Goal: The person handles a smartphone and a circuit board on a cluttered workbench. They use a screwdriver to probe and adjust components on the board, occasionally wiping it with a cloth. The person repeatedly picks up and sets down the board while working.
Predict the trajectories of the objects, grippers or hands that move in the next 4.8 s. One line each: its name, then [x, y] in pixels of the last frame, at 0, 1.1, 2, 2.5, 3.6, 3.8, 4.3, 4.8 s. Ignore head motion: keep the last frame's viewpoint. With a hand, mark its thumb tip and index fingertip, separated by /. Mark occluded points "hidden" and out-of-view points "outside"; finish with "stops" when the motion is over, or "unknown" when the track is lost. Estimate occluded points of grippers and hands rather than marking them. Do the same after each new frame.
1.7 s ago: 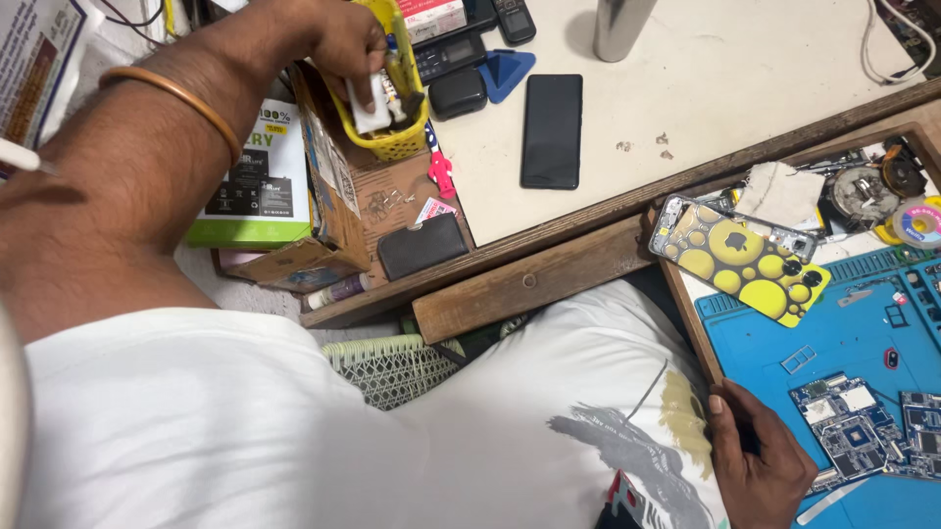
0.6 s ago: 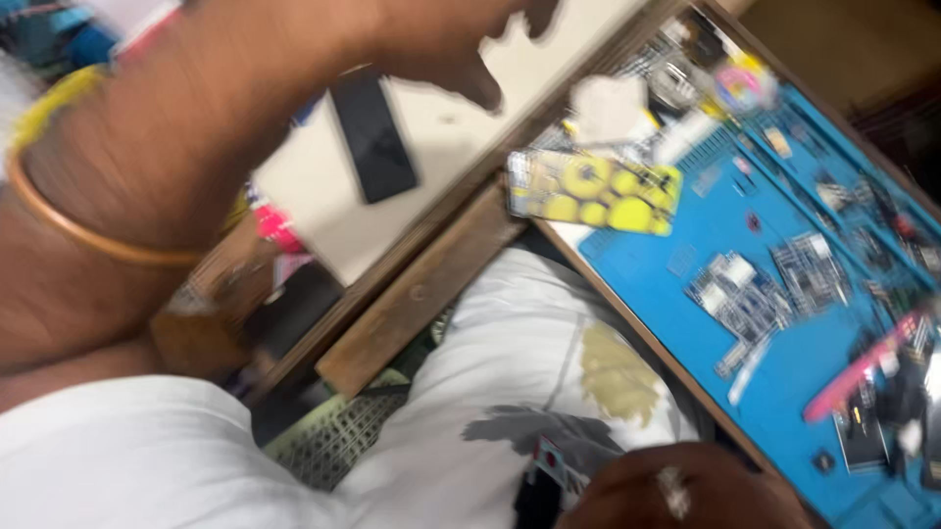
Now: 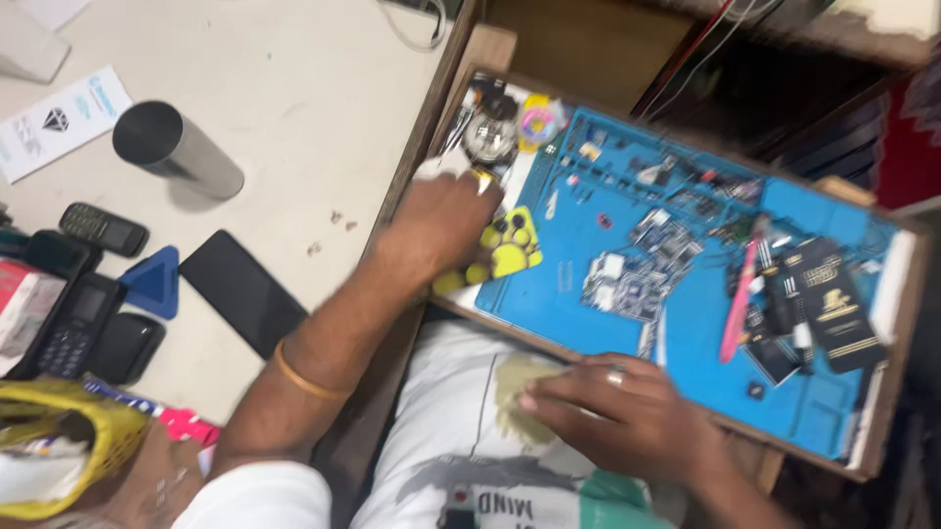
yellow dotted phone back cover: [497, 250] [542, 241] [497, 216] [503, 221] [514, 242] [510, 245] [537, 245] [528, 247]
opened smartphone frame: hidden [541, 276] [523, 228] [515, 232] [531, 250] [532, 251] [542, 250] [547, 260]
left hand: [485, 261]/[493, 201] [542, 305]/[539, 201] [493, 221]/[490, 174] [526, 255]/[477, 151] [532, 279]/[505, 178] [534, 282]/[500, 185] [555, 278]/[532, 166] [557, 270]/[519, 163]
right hand: [549, 422]/[528, 403] [556, 345]/[587, 275] [484, 301]/[507, 216] [515, 299]/[518, 235] [539, 313]/[549, 255] [548, 311]/[550, 258] [551, 313]/[551, 260] [514, 317]/[527, 271]

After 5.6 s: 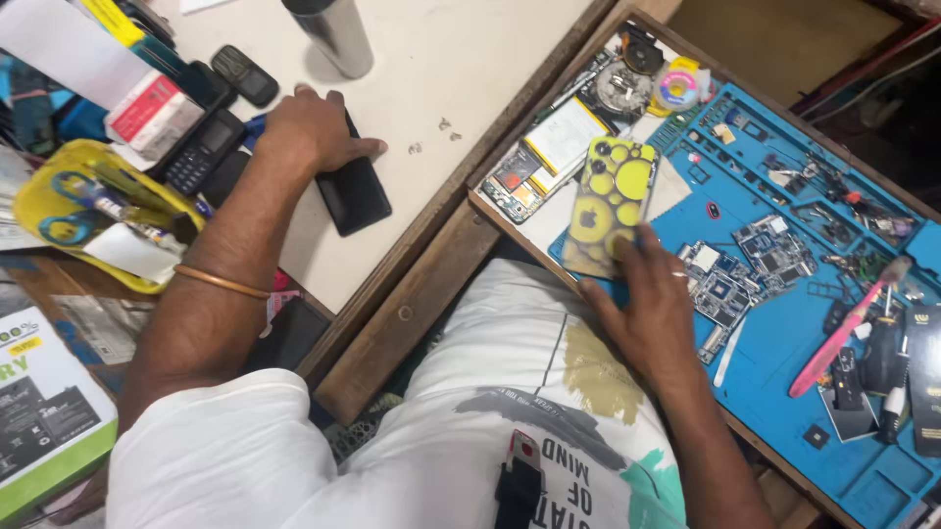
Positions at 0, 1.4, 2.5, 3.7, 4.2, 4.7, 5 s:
yellow dotted phone back cover: [610, 207] [608, 202] [607, 204] [622, 202] [645, 216] [648, 214] [617, 169]
opened smartphone frame: [615, 212] [614, 206] [625, 219] [625, 219] [623, 241] hidden hidden
black smartphone: [347, 176] [328, 172] stops
left hand: [384, 151]/[332, 103] [599, 227]/[599, 135] [555, 187]/[565, 157] [648, 190]/[656, 127] [644, 260]/[674, 154] [630, 249]/[694, 173] [635, 199]/[667, 114]
right hand: [587, 285]/[620, 237] [624, 330]/[634, 315] [619, 329]/[627, 318] [630, 335]/[639, 325] stops

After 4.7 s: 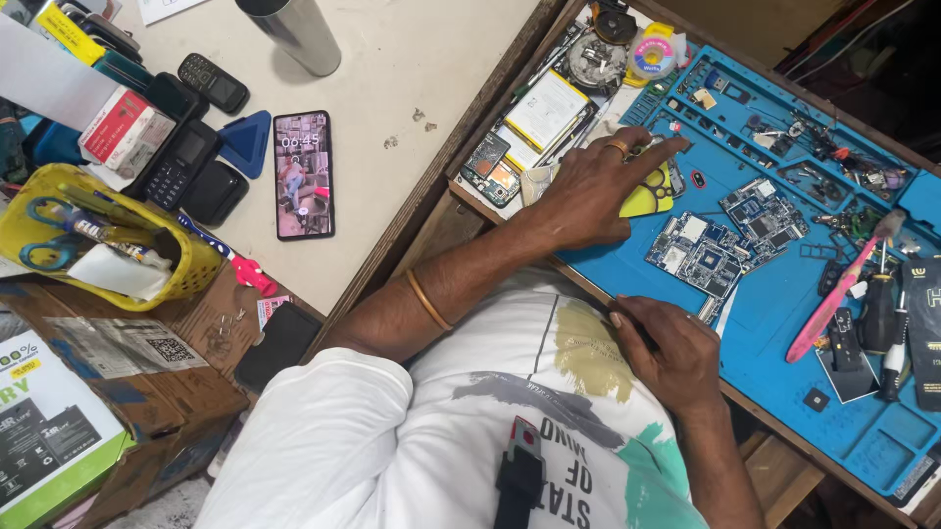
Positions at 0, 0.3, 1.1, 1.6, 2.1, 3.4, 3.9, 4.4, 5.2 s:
yellow dotted phone back cover: [635, 188] [598, 144] [522, 125] stops
blue circuit board with silver shields: [700, 256] [700, 256] [700, 256] [700, 256] [710, 247] [655, 170] [653, 158] [699, 191] [701, 215]
black and white screwdriver: [895, 353] [895, 353] [895, 353] [895, 353] [895, 353] [895, 353] [923, 334] outside [721, 304]
white wiping cloth: [650, 167] [650, 167] [644, 126] [666, 128] [710, 136] stops
left hand: [618, 226]/[677, 141] [618, 175]/[641, 83] [674, 210]/[698, 170] [698, 199]/[709, 160] [713, 284]/[757, 207] [675, 137]/[682, 135] [656, 131]/[695, 115] [720, 182]/[735, 159] [717, 184]/[740, 180]
right hand: [614, 315]/[622, 303] [619, 316]/[624, 305] [684, 315]/[698, 304] [725, 313]/[758, 297] [745, 309]/[767, 293] [748, 317]/[768, 306] outside outside [733, 283]/[752, 263]

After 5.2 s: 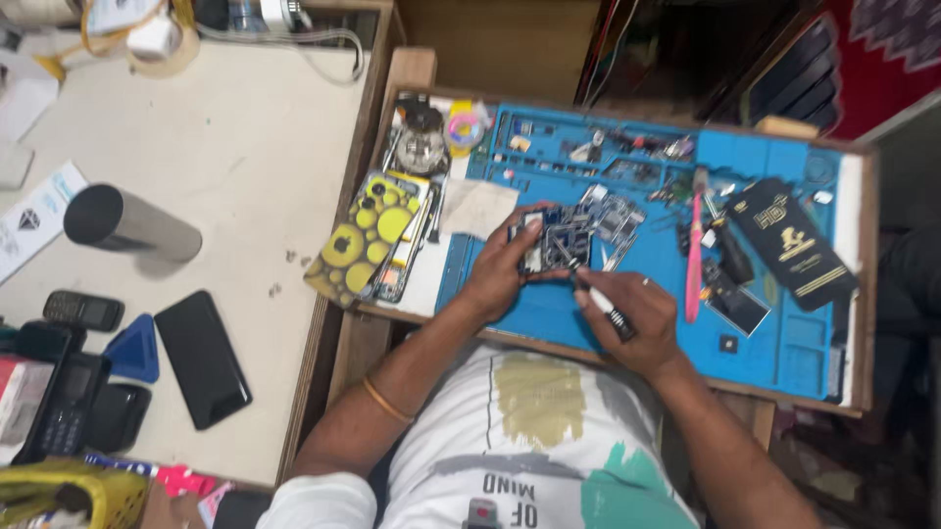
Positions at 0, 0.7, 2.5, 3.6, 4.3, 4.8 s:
blue circuit board with silver shields: [556, 241] [565, 247] [545, 266] [573, 245] [561, 225] [553, 230]
black and white screwdriver: [606, 307] [617, 288] [617, 294] [648, 280] [645, 272] [631, 287]
left hand: [534, 222]/[553, 209] [544, 225]/[556, 215] [209, 207]/[33, 88] [576, 297]/[556, 175] [560, 273]/[530, 192] [550, 276]/[517, 186]
right hand: [582, 295]/[583, 274] [589, 282]/[589, 266] [582, 290]/[583, 279] [613, 269]/[617, 259] [612, 272]/[616, 244] [598, 283]/[601, 265]

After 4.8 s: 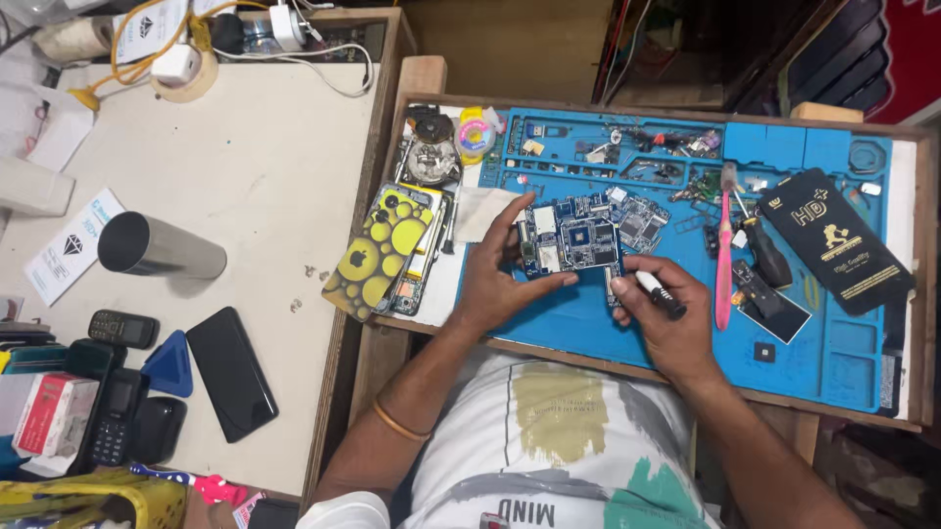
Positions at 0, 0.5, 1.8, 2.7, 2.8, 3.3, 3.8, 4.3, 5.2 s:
blue circuit board with silver shields: [569, 237] [584, 229] [572, 240] [582, 235] [581, 236] [577, 236] [580, 238] [580, 243] [578, 257]
left hand: [568, 285]/[529, 196] [529, 242]/[530, 201] [521, 244]/[523, 222] [562, 283]/[531, 213] [562, 284]/[529, 217] [562, 286]/[527, 221] [561, 286]/[529, 221] [558, 286]/[529, 219] [536, 258]/[529, 234]

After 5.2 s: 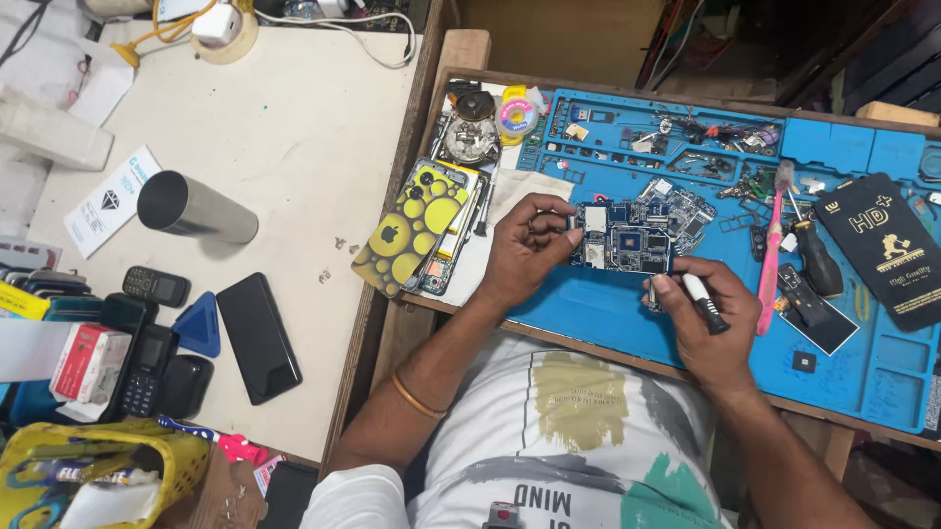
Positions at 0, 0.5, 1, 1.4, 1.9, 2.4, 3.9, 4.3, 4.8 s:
blue circuit board with silver shields: [622, 238] [615, 241] [614, 242] [623, 236] [616, 257] [623, 270] [575, 234] [576, 233] [577, 225]
black and white screwdriver: [700, 298] [694, 301] [692, 302] [704, 290] [700, 289] [708, 288] [688, 322] [684, 322] [677, 327]
left hand: [576, 236]/[571, 209] [572, 239]/[573, 207] [570, 239]/[571, 210] [590, 259]/[586, 200] [596, 266]/[597, 218] [606, 280]/[615, 234] [563, 230]/[570, 205] stops
right hand: [662, 282]/[670, 265] [657, 287]/[664, 269] [654, 288]/[663, 270] [666, 279]/[667, 263] [665, 280]/[670, 260] [675, 274]/[674, 261] [669, 311]/[667, 287] [664, 311]/[661, 286] [657, 311]/[655, 291]

